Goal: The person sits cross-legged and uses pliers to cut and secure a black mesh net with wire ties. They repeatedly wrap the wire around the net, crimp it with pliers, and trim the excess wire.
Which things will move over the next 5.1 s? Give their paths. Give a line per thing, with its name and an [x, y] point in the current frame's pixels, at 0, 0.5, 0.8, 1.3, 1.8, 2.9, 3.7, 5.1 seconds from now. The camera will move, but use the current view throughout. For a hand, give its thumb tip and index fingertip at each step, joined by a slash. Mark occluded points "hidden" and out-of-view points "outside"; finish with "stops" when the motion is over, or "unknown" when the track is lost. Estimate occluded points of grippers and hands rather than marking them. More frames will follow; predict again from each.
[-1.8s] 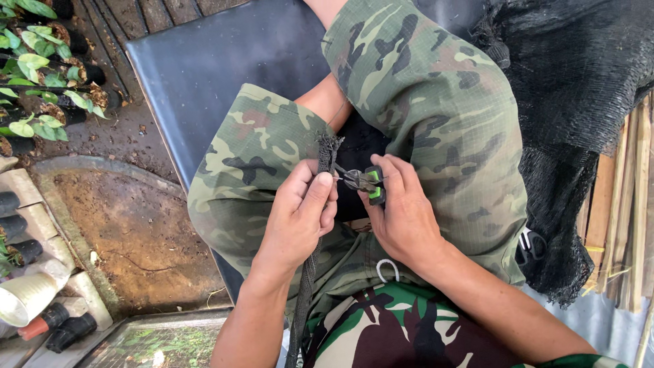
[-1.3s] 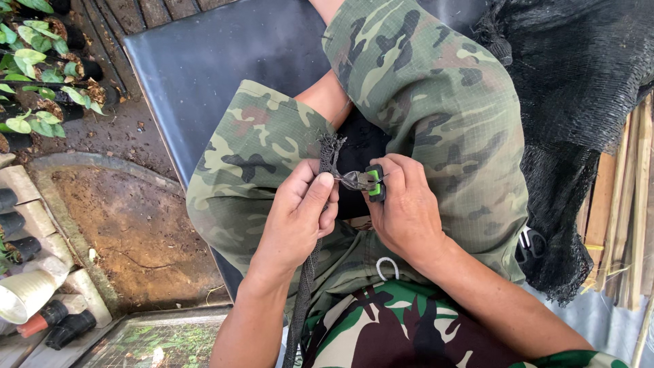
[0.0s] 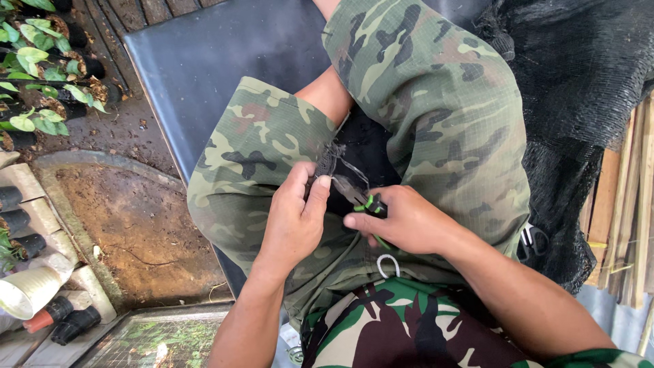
green and black pliers: [367, 203] [362, 213] [360, 205] [375, 225] [369, 227] [375, 218] [377, 233] [373, 229]
rolled black mesh strip: [324, 169] [325, 177] [324, 181] [331, 188] [332, 187] [333, 187] stops
left hand: [325, 177]/[322, 177] [323, 189]/[321, 188] [321, 193]/[320, 192] [328, 203]/[329, 212] [329, 203]/[331, 207] [330, 202]/[333, 201] [331, 204]/[336, 209] [332, 200]/[337, 203]
right hand: [347, 222]/[360, 224] [360, 238]/[364, 202] [378, 232]/[370, 192] [378, 257]/[371, 222] [381, 251]/[360, 227] [383, 247]/[385, 188] [378, 263]/[383, 261] [392, 239]/[372, 251]

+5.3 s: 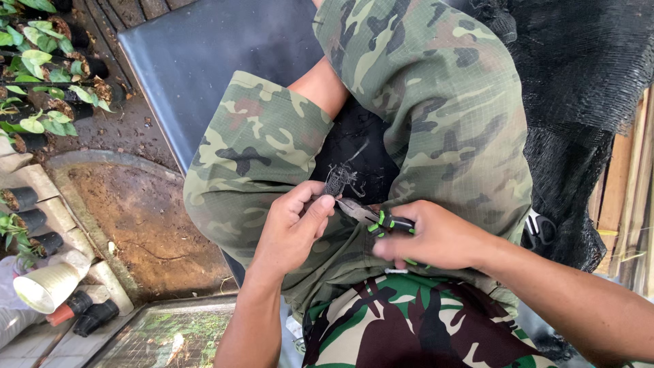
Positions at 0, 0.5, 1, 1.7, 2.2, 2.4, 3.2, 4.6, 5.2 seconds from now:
rolled black mesh strip: [335, 184] [334, 181] [336, 182] [338, 185] [337, 183] [336, 183] [341, 185] [295, 214] [320, 237]
left hand: [330, 197]/[336, 201] [328, 195]/[332, 199] [329, 198]/[334, 203] [330, 197]/[336, 202] [331, 197]/[336, 194] [331, 196]/[336, 195] [332, 200]/[332, 191] [312, 189]/[321, 168] [302, 179]/[319, 166]
right hand: [380, 242]/[373, 240] [380, 247]/[379, 199] [386, 246]/[374, 208] [375, 258]/[370, 222] [385, 238]/[370, 215] [384, 235]/[374, 243] [382, 246]/[367, 248] [387, 230]/[372, 224] [383, 239]/[384, 193]

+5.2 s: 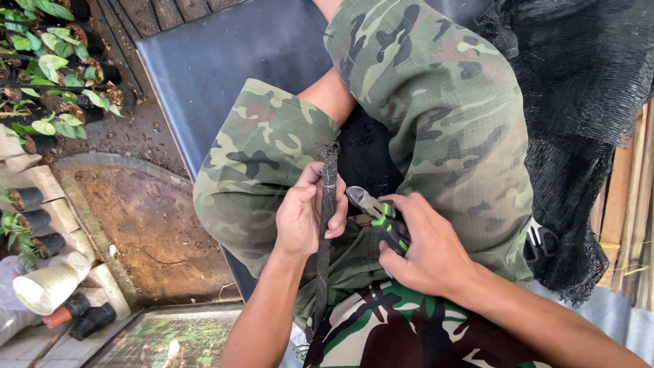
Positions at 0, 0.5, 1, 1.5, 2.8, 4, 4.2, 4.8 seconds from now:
green and black pliers: [382, 216] [361, 209] [351, 163] [364, 149] stops
rolled black mesh strip: [325, 240] [324, 244] [294, 231] [354, 190] [391, 147] [392, 166] [399, 182] [382, 169]
left hand: [310, 183]/[327, 172] [304, 189]/[322, 181] [313, 154]/[322, 148] [326, 152]/[336, 142] [351, 239]/[340, 246] [353, 236]/[346, 241] [348, 253]/[356, 280] [347, 225]/[354, 240]
right hand: [387, 245]/[389, 200] [365, 236]/[365, 185] [343, 184]/[359, 154] [357, 156]/[350, 175] [372, 131]/[380, 175] [374, 144]/[380, 187] [380, 164]/[390, 209] [365, 148]/[371, 190]

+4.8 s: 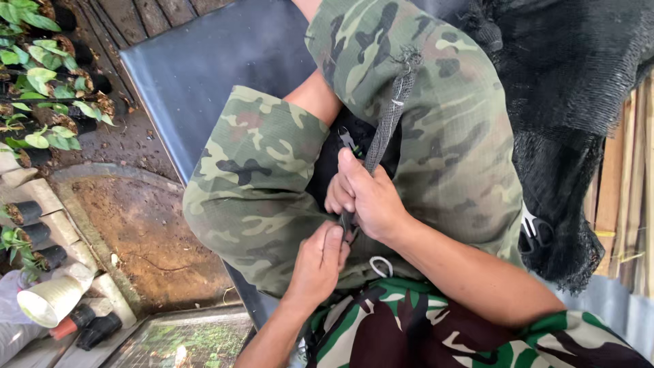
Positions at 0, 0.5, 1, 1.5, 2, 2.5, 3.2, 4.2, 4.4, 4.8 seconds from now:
rolled black mesh strip: [368, 169] [343, 194] [332, 174] [310, 181] [313, 192] [351, 200] [360, 190] [360, 181] stops
left hand: [337, 225]/[346, 239] [335, 216]/[345, 217] [328, 218]/[321, 209] [311, 214]/[305, 216] [310, 215]/[305, 215] [345, 214]/[342, 212] [356, 210]/[348, 196] [355, 195]/[348, 190] [357, 194]/[351, 191] [360, 191]/[350, 188]
right hand: [348, 149]/[358, 190] [338, 170]/[335, 188] [329, 203]/[346, 206] [577, 219]/[577, 213] [590, 300]/[581, 284] [540, 294]/[531, 285] [364, 197]/[358, 200] [365, 192]/[362, 192] [365, 191]/[362, 190] [362, 196]/[376, 179]

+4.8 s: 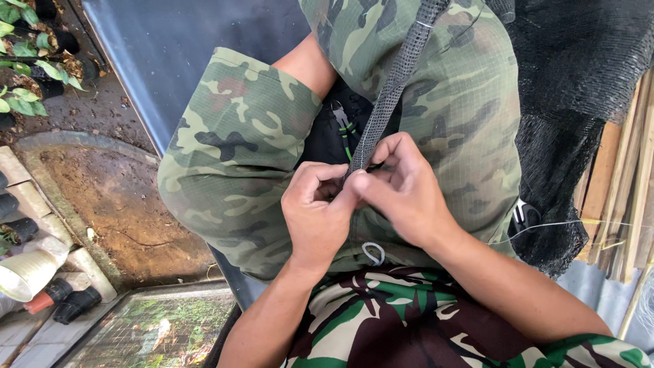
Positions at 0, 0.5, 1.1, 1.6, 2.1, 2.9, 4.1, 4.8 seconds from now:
green and black pliers: [347, 130] [347, 130] [347, 130] [347, 130] [347, 130] [347, 130] [347, 130] [349, 176]
rolled black mesh strip: [361, 160] [359, 155] [353, 157] [352, 163] [345, 170] [336, 173] [324, 148] [329, 146]
long thin silver wire: [516, 235] [493, 241] [491, 237] [495, 235] [490, 233] [493, 230] [456, 210] [467, 208]
left hand: [358, 174]/[347, 171] [352, 177]/[343, 167] [353, 175]/[348, 159] [349, 180]/[348, 167] [344, 186]/[344, 174] [336, 188]/[337, 180] [324, 167]/[325, 164] [330, 164]/[331, 160]
right hand: [360, 180]/[377, 161] [348, 177]/[364, 169] [364, 174]/[364, 172] [364, 179]/[366, 180] [360, 184]/[360, 183] [365, 191]/[358, 185] [340, 231]/[341, 218] [343, 190]/[337, 163]

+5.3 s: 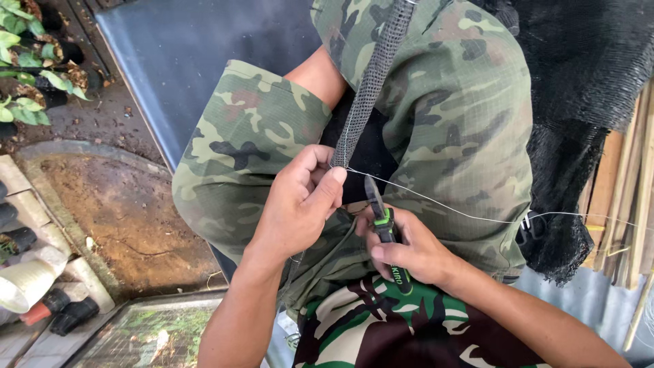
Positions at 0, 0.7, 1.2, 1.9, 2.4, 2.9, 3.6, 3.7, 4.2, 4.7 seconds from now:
green and black pliers: [383, 222] [375, 223] [379, 220] [364, 207] [366, 205] [365, 204] [372, 201] [378, 203] [381, 195] [364, 175]
rolled black mesh strip: [341, 155] [346, 158] [340, 158] [339, 161] [342, 164] [342, 164] [346, 156] [341, 148] [330, 155] [316, 158]
left hand: [341, 170]/[342, 168] [345, 173]/[346, 169] [340, 175]/[340, 167] [343, 177]/[345, 170] [345, 180]/[341, 171] [344, 180]/[339, 171] [348, 171]/[344, 166] [341, 162]/[340, 164] [331, 168]/[335, 171] [315, 174]/[324, 181]
right hand: [377, 254]/[360, 232] [360, 247]/[344, 234] [374, 246]/[357, 235] [357, 230]/[353, 215] [354, 222]/[353, 208] [354, 221]/[354, 210] [364, 220]/[355, 221] [368, 219]/[359, 222] [369, 210]/[367, 187] [364, 183]/[376, 138]

